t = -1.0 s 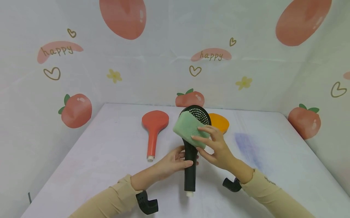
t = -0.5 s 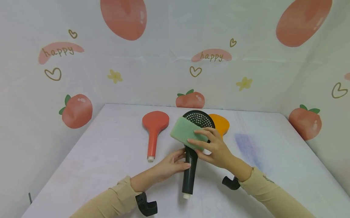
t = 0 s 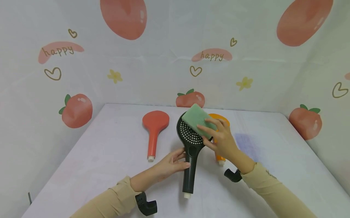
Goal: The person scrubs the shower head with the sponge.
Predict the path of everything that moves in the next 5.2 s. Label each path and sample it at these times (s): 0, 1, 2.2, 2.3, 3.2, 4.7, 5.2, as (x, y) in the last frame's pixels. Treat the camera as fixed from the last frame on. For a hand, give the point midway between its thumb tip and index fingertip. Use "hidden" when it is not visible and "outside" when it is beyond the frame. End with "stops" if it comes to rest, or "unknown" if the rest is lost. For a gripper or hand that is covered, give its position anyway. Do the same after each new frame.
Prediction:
black shower head: (191, 148) (190, 147) (187, 144) (187, 143) (186, 149) (181, 139) (180, 143)
green sponge: (200, 121) (204, 118) (204, 127) (202, 129) (197, 140) (193, 153) (199, 142)
left hand: (189, 156) (187, 155) (186, 150) (186, 149) (178, 136) (173, 135) (171, 136)
right hand: (199, 131) (203, 129) (203, 138) (202, 140) (199, 153) (198, 163) (203, 154)

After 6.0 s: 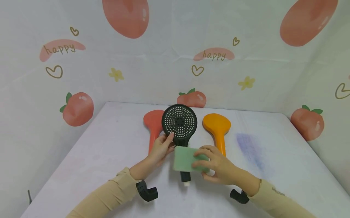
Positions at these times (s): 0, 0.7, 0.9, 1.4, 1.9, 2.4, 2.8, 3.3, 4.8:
green sponge: (191, 159) (195, 152) (193, 165) (197, 150) (193, 165) (196, 154) (203, 136) (206, 132) (206, 135)
right hand: (196, 171) (197, 165) (198, 178) (200, 161) (199, 176) (200, 166) (205, 149) stops

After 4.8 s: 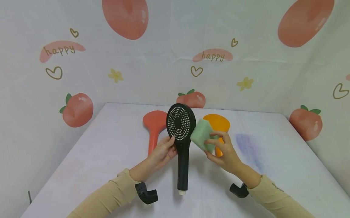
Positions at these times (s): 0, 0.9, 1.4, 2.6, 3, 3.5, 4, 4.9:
black shower head: (183, 144) (180, 138) (181, 138) (182, 139) (182, 138) (182, 140) (181, 131) (180, 135)
green sponge: (204, 136) (195, 161) (194, 155) (200, 152) (198, 144) (192, 170) (194, 149) (196, 140)
left hand: (175, 135) (174, 132) (174, 133) (182, 137) (181, 135) (177, 135) stops
right hand: (205, 149) (200, 173) (198, 168) (204, 163) (202, 156) (197, 179) (198, 161) (197, 153)

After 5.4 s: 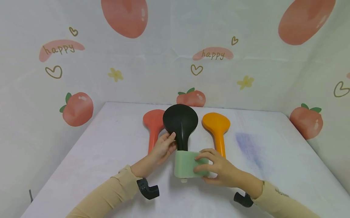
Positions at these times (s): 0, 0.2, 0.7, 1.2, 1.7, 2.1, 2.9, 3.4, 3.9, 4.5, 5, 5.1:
black shower head: (182, 139) (183, 139) (182, 135) (181, 138) (179, 138) (180, 138) (177, 131) (176, 128) (173, 128) (170, 125) (171, 121) (171, 120)
green sponge: (191, 164) (192, 158) (193, 152) (193, 156) (195, 150) (195, 153) (195, 153) (197, 146) (192, 154) (200, 145) stops
left hand: (176, 133) (176, 133) (176, 133) (174, 132) (175, 132) (173, 131) (170, 127) (167, 125) (165, 124) (162, 121) (162, 118) (162, 117)
right hand: (197, 175) (198, 169) (197, 165) (198, 167) (199, 165) (200, 165) (200, 163) (202, 153) (196, 169) (203, 155) (204, 152) (203, 151)

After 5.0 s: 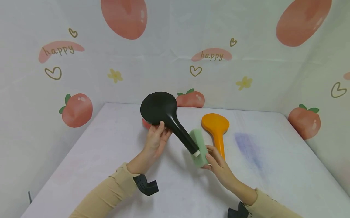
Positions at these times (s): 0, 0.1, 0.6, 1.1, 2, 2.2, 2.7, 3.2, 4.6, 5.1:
black shower head: (171, 122) (171, 120) (171, 121) (177, 129) (186, 132) (187, 132) (187, 130) (185, 131) (174, 120) (174, 120)
green sponge: (200, 148) (200, 148) (203, 147) (209, 137) (220, 133) (220, 134) (221, 134) (222, 133) (242, 128) (243, 127)
left hand: (161, 119) (162, 118) (163, 119) (170, 125) (181, 126) (182, 125) (181, 125) (178, 128) (219, 144) (220, 142)
right hand: (203, 152) (202, 152) (207, 147) (213, 142) (224, 137) (224, 137) (225, 138) (225, 137) (246, 130) (247, 129)

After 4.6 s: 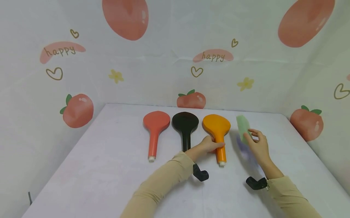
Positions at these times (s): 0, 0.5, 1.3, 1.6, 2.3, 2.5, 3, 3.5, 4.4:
green sponge: (244, 129) (244, 128) (224, 124) (203, 132) (210, 126) (201, 132) (207, 122) (211, 118) (208, 112)
orange shower head: (218, 135) (219, 133) (198, 137) (191, 142) (188, 143) (189, 143) (189, 143) (191, 146) (194, 148)
left hand: (221, 145) (221, 143) (195, 151) (190, 156) (187, 159) (187, 159) (188, 161) (189, 163) (190, 165)
right hand: (248, 131) (248, 131) (226, 131) (206, 143) (210, 137) (203, 144) (208, 134) (210, 127) (209, 119)

